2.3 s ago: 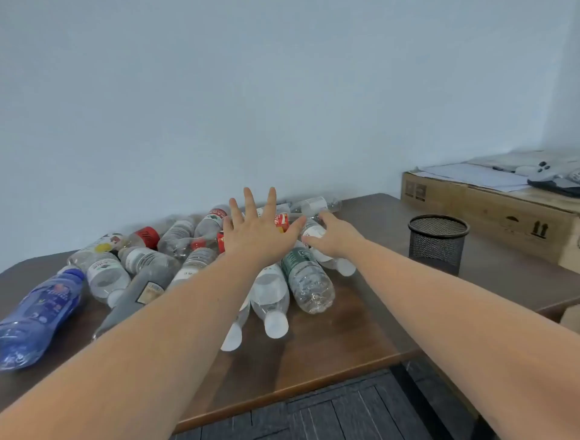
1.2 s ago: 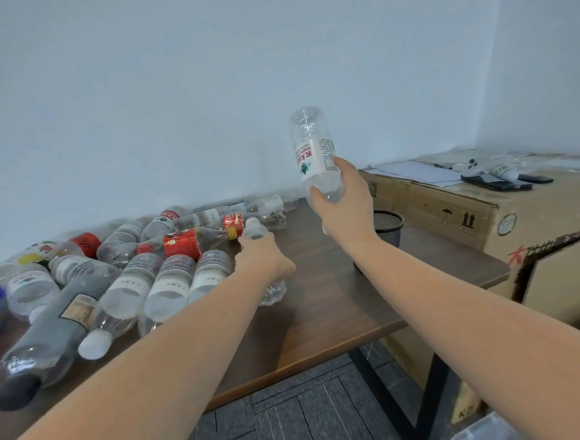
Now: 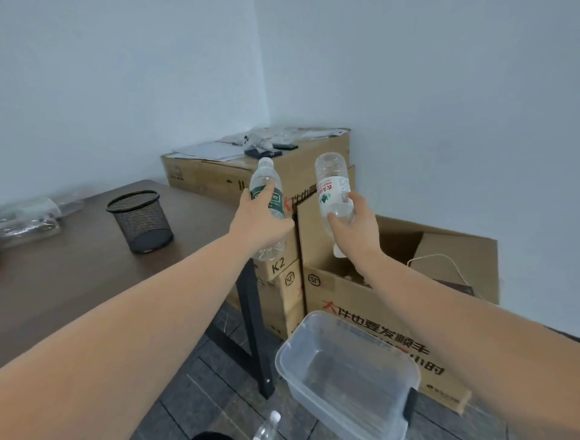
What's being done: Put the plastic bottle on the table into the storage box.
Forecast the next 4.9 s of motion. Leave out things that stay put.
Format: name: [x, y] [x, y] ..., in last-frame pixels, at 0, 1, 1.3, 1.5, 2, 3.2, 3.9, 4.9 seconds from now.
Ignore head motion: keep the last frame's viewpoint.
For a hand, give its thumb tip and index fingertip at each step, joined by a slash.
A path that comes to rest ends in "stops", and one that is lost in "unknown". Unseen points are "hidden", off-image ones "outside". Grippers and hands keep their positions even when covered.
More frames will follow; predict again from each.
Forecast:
clear water bottle with red and white label: [334, 198] [366, 342] [358, 379] stops
green-label water bottle: [267, 207] [302, 323] [310, 329] [319, 321] [326, 382] stops
left hand: [288, 216]/[269, 176] [319, 334]/[305, 300] [327, 339]/[313, 307] [342, 324]/[318, 295] [334, 314]/[320, 295] outside outside outside
right hand: [332, 211]/[348, 190] [365, 348]/[377, 334] [363, 342]/[370, 326] [363, 335]/[370, 318] [360, 312]/[361, 291] outside outside outside/[9, 175]

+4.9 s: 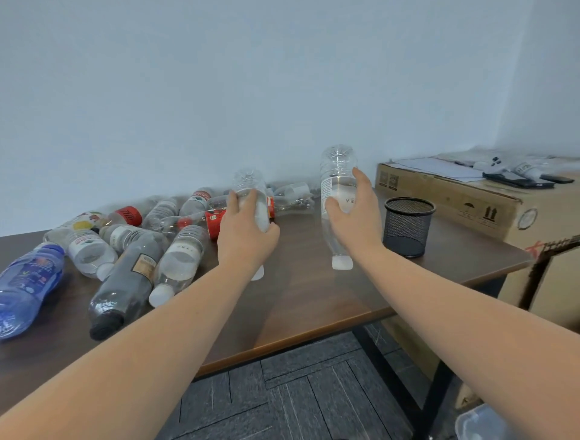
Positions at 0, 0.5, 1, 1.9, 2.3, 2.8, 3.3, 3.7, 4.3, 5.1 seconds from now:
clear water bottle with white label and white cap: [340, 204] [521, 214] outside outside stops
clear water bottle with white label and white cap: [253, 218] [386, 198] [576, 282] [524, 408] [540, 424] outside stops
left hand: [268, 222]/[257, 191] [408, 205]/[395, 164] outside outside/[571, 384] outside/[573, 385] outside outside [467, 242]/[440, 195] [200, 237]/[179, 199] [130, 237]/[100, 207]
right hand: [333, 195]/[356, 165] [499, 200]/[538, 163] outside outside outside outside outside [491, 250]/[500, 202] [224, 246]/[228, 202] [167, 246]/[195, 218]

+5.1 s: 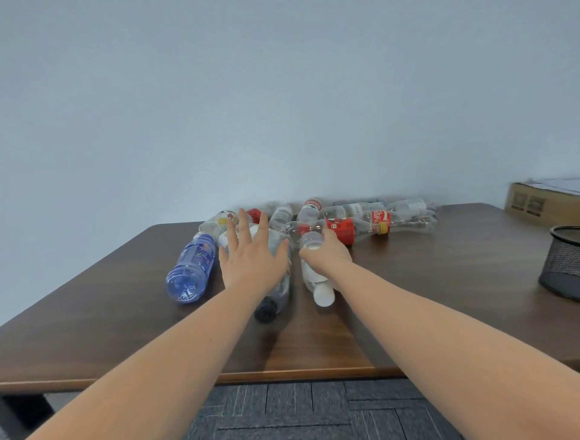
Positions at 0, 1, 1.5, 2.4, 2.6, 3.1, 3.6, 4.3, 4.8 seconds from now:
clear water bottle with white label and white cap: [316, 268] [390, 214] outside hidden hidden hidden hidden hidden hidden
gray bottle with black cap: [275, 283] [302, 227] [443, 198] outside outside outside outside outside outside
left hand: [284, 237]/[261, 209] [320, 249]/[304, 210] [473, 224]/[447, 175] outside outside outside outside outside outside
right hand: [304, 249]/[324, 226] [377, 212]/[402, 177] [579, 203]/outside outside outside outside outside outside outside

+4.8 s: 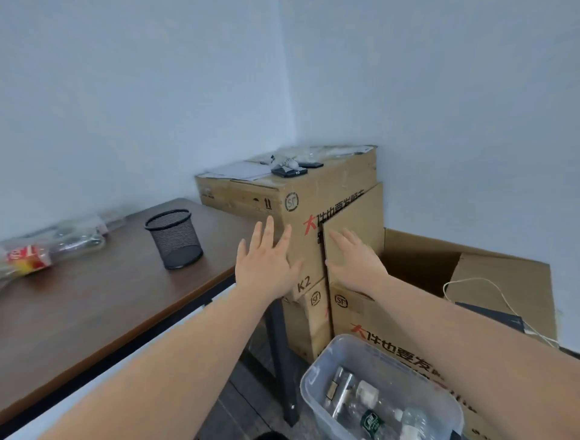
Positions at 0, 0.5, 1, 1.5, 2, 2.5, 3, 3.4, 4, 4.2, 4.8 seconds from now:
large cola bottle with red label: outside outside outside outside outside outside outside outside [69, 118] [183, 129] [373, 222]
pale drink bottle with white label: outside outside outside outside outside outside outside outside outside [33, 123] [287, 201]
left hand: [303, 252]/[289, 218] [75, 247]/[47, 207] outside outside outside outside outside outside [1, 175]/outside [113, 163]/[97, 124] [317, 234]/[314, 202]
right hand: [329, 258]/[329, 225] [104, 228]/[108, 181] outside outside outside outside outside outside [65, 142]/[115, 109] [175, 150]/[217, 125] [360, 232]/[396, 216]

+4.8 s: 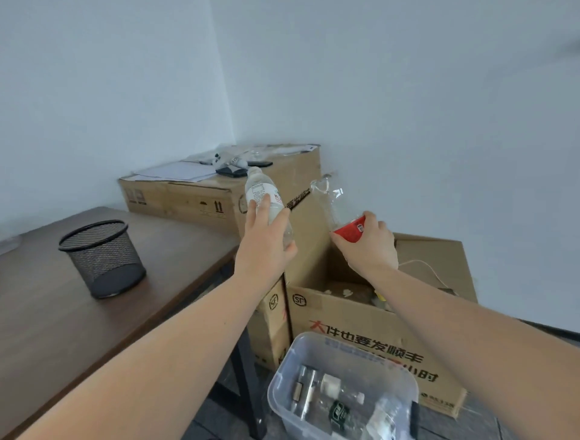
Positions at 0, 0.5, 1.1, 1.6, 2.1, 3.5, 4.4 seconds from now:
large cola bottle with red label: [345, 220] [372, 276] [355, 304] [356, 327] [349, 360] hidden hidden
pale drink bottle with white label: [266, 204] [312, 276] [323, 319] [340, 362] [340, 362] hidden hidden
left hand: [291, 238]/[284, 204] [324, 304]/[320, 279] [342, 360]/[332, 322] [330, 357]/[311, 331] [322, 334]/[307, 308] outside outside
right hand: [332, 231]/[362, 213] [361, 289]/[387, 273] [346, 317]/[367, 300] [347, 339]/[369, 325] [340, 332]/[348, 307] outside outside

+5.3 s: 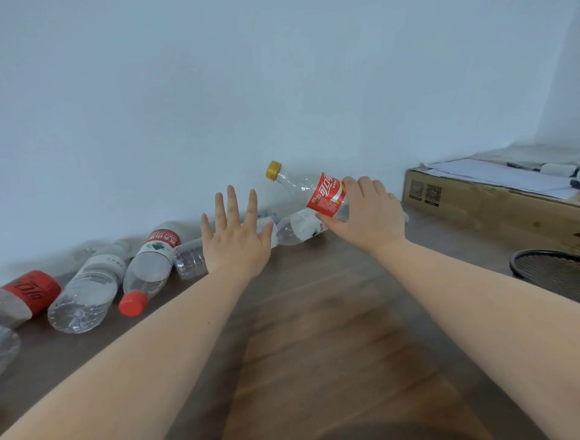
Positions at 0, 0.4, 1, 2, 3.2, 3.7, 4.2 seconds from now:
small cola bottle with yellow cap: [330, 197] [350, 168] [367, 149] hidden outside outside outside
clear water bottle with red and white label: [306, 224] [315, 218] [322, 197] hidden outside outside outside
left hand: [268, 219]/[250, 186] [319, 224]/[302, 191] [319, 221]/[312, 184] outside outside outside outside
right hand: [321, 210]/[350, 185] [337, 180]/[371, 164] [351, 163]/[386, 151] unknown

